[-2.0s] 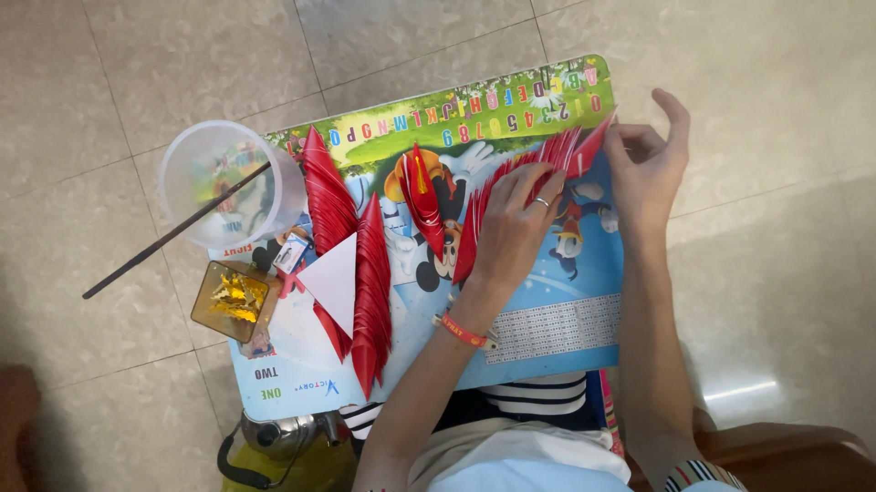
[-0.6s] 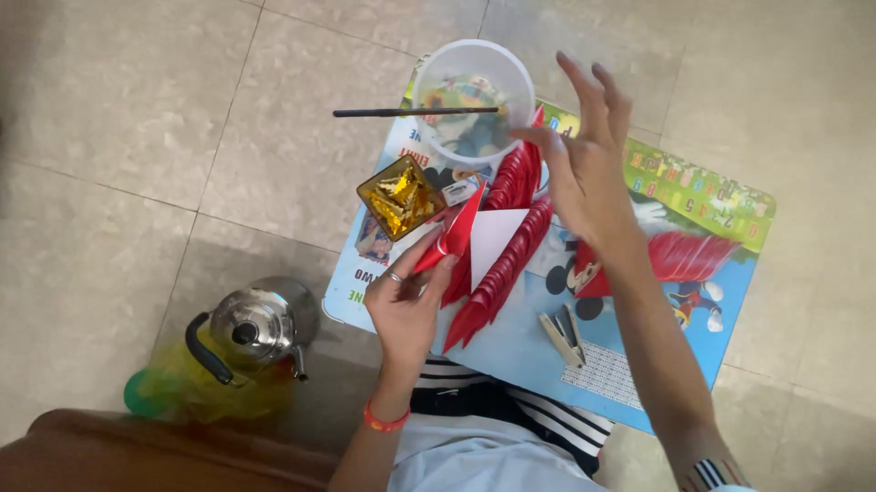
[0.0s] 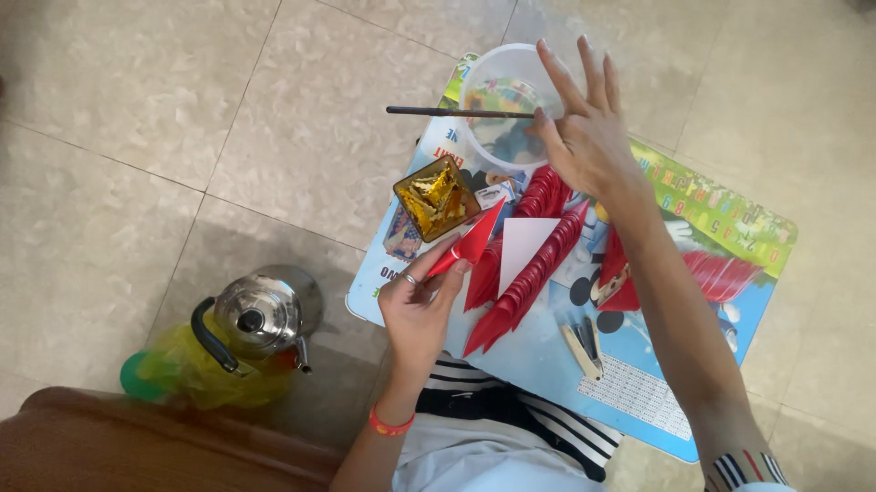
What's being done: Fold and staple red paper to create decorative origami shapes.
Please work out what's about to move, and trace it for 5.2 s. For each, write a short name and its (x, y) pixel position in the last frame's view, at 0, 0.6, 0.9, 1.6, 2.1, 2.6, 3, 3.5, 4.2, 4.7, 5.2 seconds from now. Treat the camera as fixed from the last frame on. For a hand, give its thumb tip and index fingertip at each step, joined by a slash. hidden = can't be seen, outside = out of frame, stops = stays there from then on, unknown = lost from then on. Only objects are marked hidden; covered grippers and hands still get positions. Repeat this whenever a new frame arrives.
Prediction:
red folded paper petal: (472, 241) (475, 233) (484, 229) (533, 241) (554, 280) (557, 286) (547, 288) (474, 258) (498, 214) (518, 215) (531, 232)
left hand: (462, 265)/(451, 237) (455, 253)/(455, 231) (455, 244)/(462, 229) (498, 244)/(510, 231) (522, 269)/(543, 269) (519, 286)/(535, 269) (512, 288)/(526, 270) (443, 261)/(454, 250) (464, 211)/(476, 209) (498, 213)/(509, 196) (496, 229)/(509, 210)
right hand: (543, 114)/(526, 129) (542, 108)/(528, 126) (538, 108)/(531, 129) (672, 288)/(582, 249) (680, 343)/(603, 293) (707, 366)/(604, 314) (693, 353)/(595, 306) (519, 122)/(516, 125) (628, 116)/(566, 126) (616, 244)/(544, 224) (667, 261)/(593, 249)

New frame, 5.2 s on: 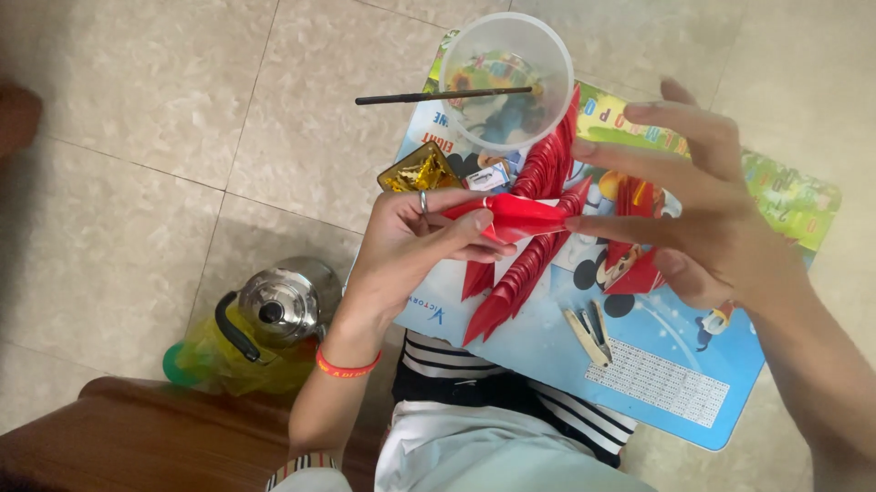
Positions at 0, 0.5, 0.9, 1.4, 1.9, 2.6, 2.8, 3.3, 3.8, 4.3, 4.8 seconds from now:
red folded paper petal: (517, 216) (517, 228) (393, 283) (401, 284) (407, 260) (419, 253) (432, 261) (442, 243) (415, 233) (429, 246) (461, 251)
serrated gold foil strip: hidden hidden hidden hidden (431, 168) (434, 163) (429, 191) hidden hidden hidden hidden
left hand: (478, 215)/(495, 192) (471, 230)/(487, 206) (358, 290)/(374, 279) (371, 295)/(385, 280) (378, 269)/(390, 256) (386, 267)/(391, 219) (400, 276)/(398, 204) (406, 244)/(423, 228) (381, 242)/(397, 223) (392, 252)/(408, 233) (429, 252)/(444, 233)
right hand: (654, 247)/(581, 233) (697, 274)/(601, 234) (471, 198)/(452, 131) (450, 176)/(415, 131) (460, 182)/(427, 109) (457, 178)/(445, 115) (456, 197)/(437, 123) (460, 231)/(408, 167) (451, 181)/(413, 135) (470, 205)/(445, 169) (473, 261)/(465, 201)

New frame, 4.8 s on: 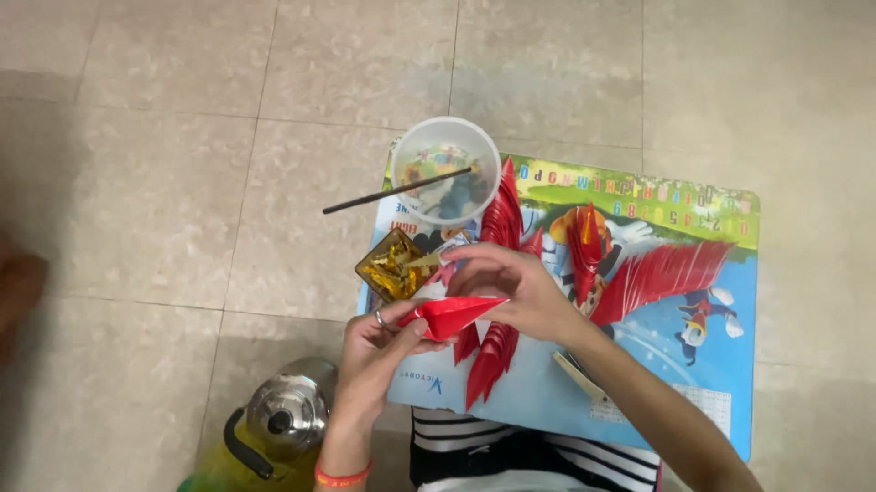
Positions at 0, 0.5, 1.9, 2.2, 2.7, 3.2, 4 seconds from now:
red folded paper petal: (452, 314) (542, 306) (662, 277) (658, 301) (631, 366) (620, 350) (609, 238)
serrated gold foil strip: hidden hidden (693, 277) (683, 305) (649, 367) (631, 350) (628, 247)
left hand: (424, 321)/(434, 301) (519, 310)/(528, 296) (638, 289)/(640, 259) (645, 312)/(650, 280) (621, 379)/(627, 347) (607, 366)/(608, 333) (618, 257)/(624, 208)
right hand: (462, 321)/(445, 271) (554, 338)/(597, 262) (715, 280)/(785, 219) (695, 301)/(758, 237) (661, 364)/(726, 311) (649, 346)/(676, 307) (638, 256)/(659, 206)

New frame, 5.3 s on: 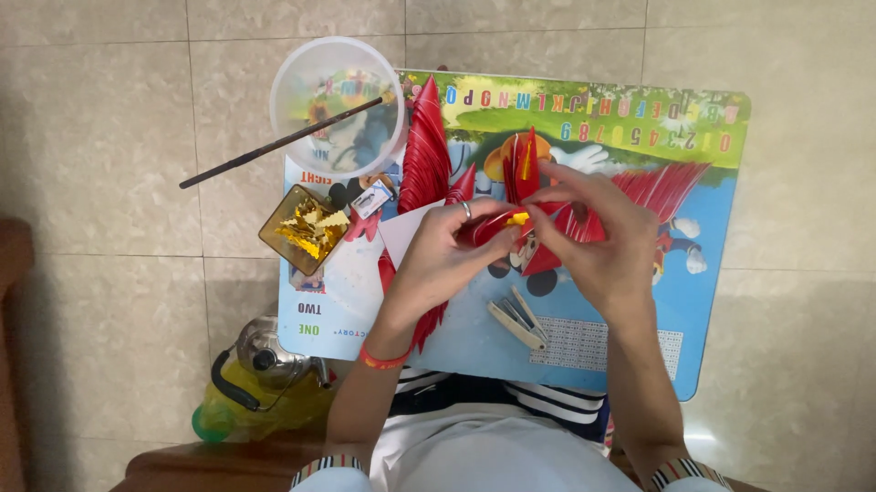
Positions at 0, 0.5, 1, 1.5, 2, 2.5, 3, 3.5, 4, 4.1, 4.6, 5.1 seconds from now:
red folded paper petal: (495, 227) (502, 230) (502, 234) (501, 237) (508, 240) (525, 247) (563, 267) (574, 159) (538, 175) (534, 181) (525, 182) hidden
serrated gold foil strip: (519, 219) (522, 225) (524, 229) (526, 229) (529, 229) (540, 230) (573, 249) (582, 139) (542, 152) (537, 151) (529, 148) hidden
left hand: (516, 235)/(526, 221) (508, 235)/(524, 226) (508, 238)/(525, 233) (506, 241)/(522, 232) (505, 240)/(521, 232) (508, 238)/(523, 238) (534, 251)/(559, 255) (540, 236)/(507, 190) (532, 234)/(511, 188) (532, 233)/(511, 189) (536, 234)/(508, 185) (407, 275)/(389, 246)
right hand: (534, 214)/(550, 157) (537, 232)/(547, 173) (542, 235)/(540, 179) (550, 232)/(543, 184) (558, 233)/(545, 185) (556, 275)/(556, 202) (579, 267)/(599, 179) (598, 148)/(602, 81) (553, 158)/(548, 101) (555, 151)/(557, 103) (524, 228)/(524, 168) (456, 205)/(447, 169)

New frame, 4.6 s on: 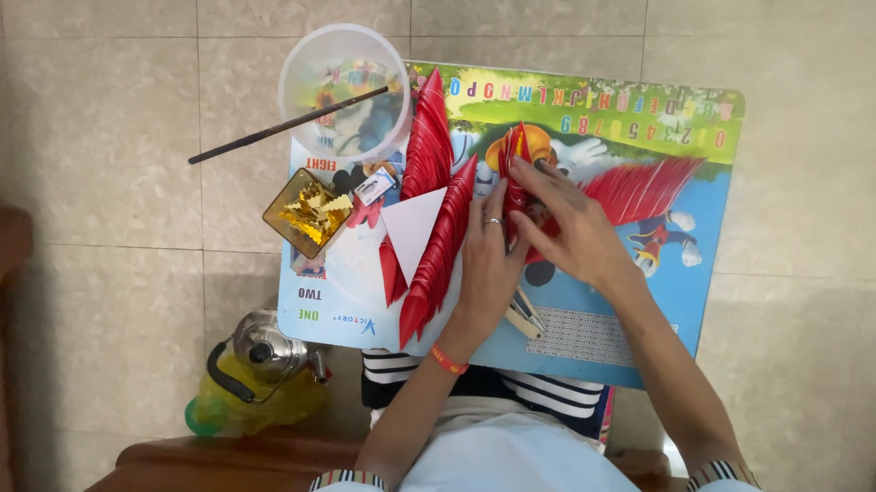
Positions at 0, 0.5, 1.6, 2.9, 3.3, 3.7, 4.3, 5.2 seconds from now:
red folded paper petal: (517, 167) hidden (460, 185) stops
red folded paper petal: hidden hidden (396, 284) (357, 296) (350, 296) (352, 300) (367, 287) (303, 235)
serrated gold foil strip: (521, 142) hidden (477, 158) stops
left hand: (528, 227)/(501, 179) (402, 260)/(386, 230) (404, 306)/(384, 277) (359, 288)/(377, 270) (333, 290)/(348, 260) (334, 289)/(347, 265) (336, 281)/(340, 251) (270, 248)/(251, 199)
right hand: (516, 218)/(516, 160) (451, 191)/(444, 154) (430, 285)/(395, 252) (364, 288)/(317, 263) (332, 146)/(339, 141) (333, 139)/(373, 130) (341, 134)/(361, 131) (319, 334)/(309, 260)

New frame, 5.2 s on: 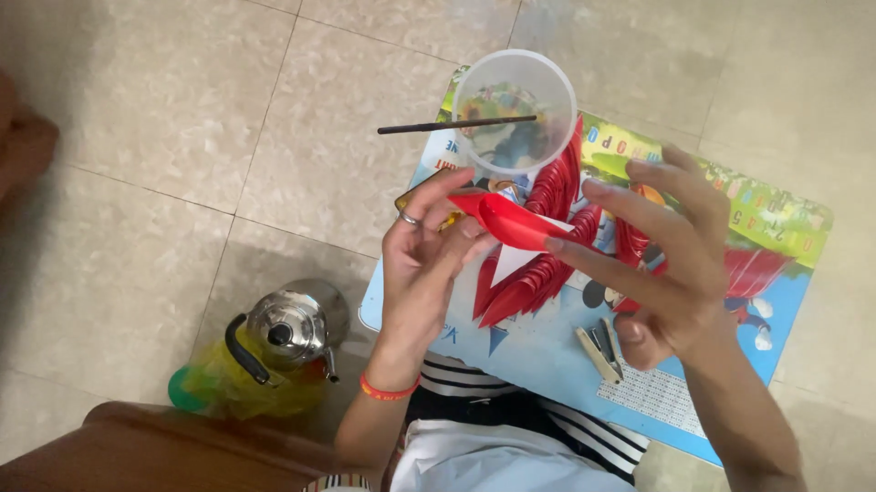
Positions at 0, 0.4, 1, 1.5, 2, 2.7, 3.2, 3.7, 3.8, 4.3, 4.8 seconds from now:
red folded paper petal: (512, 221) (533, 248) (540, 262) (550, 274) (533, 272) (430, 284) (464, 299) (470, 307) (470, 315) (484, 327) (477, 301)
serrated gold foil strip: (465, 208) (465, 208) (465, 208) (465, 208) (465, 208) (465, 208) (468, 213) (452, 260) (454, 270) (475, 298) (482, 278)
left hand: (473, 223)/(468, 173) (499, 239)/(509, 206) (504, 252)/(518, 221) (505, 264)/(518, 230) (482, 265)/(487, 224) (398, 302)/(396, 274) (432, 293)/(440, 277) (444, 268)/(460, 270) (449, 272)/(464, 264) (462, 287)/(469, 286) (472, 279)/(473, 271)
right hand: (624, 312)/(560, 245) (579, 332)/(554, 276) (586, 308)/(571, 308) (607, 333)/(607, 316) (585, 309)/(590, 317) (477, 222)/(464, 179) (490, 227)/(482, 182) (478, 268)/(467, 212) (480, 281)/(471, 224) (484, 296)/(473, 238) (521, 322)/(494, 288)

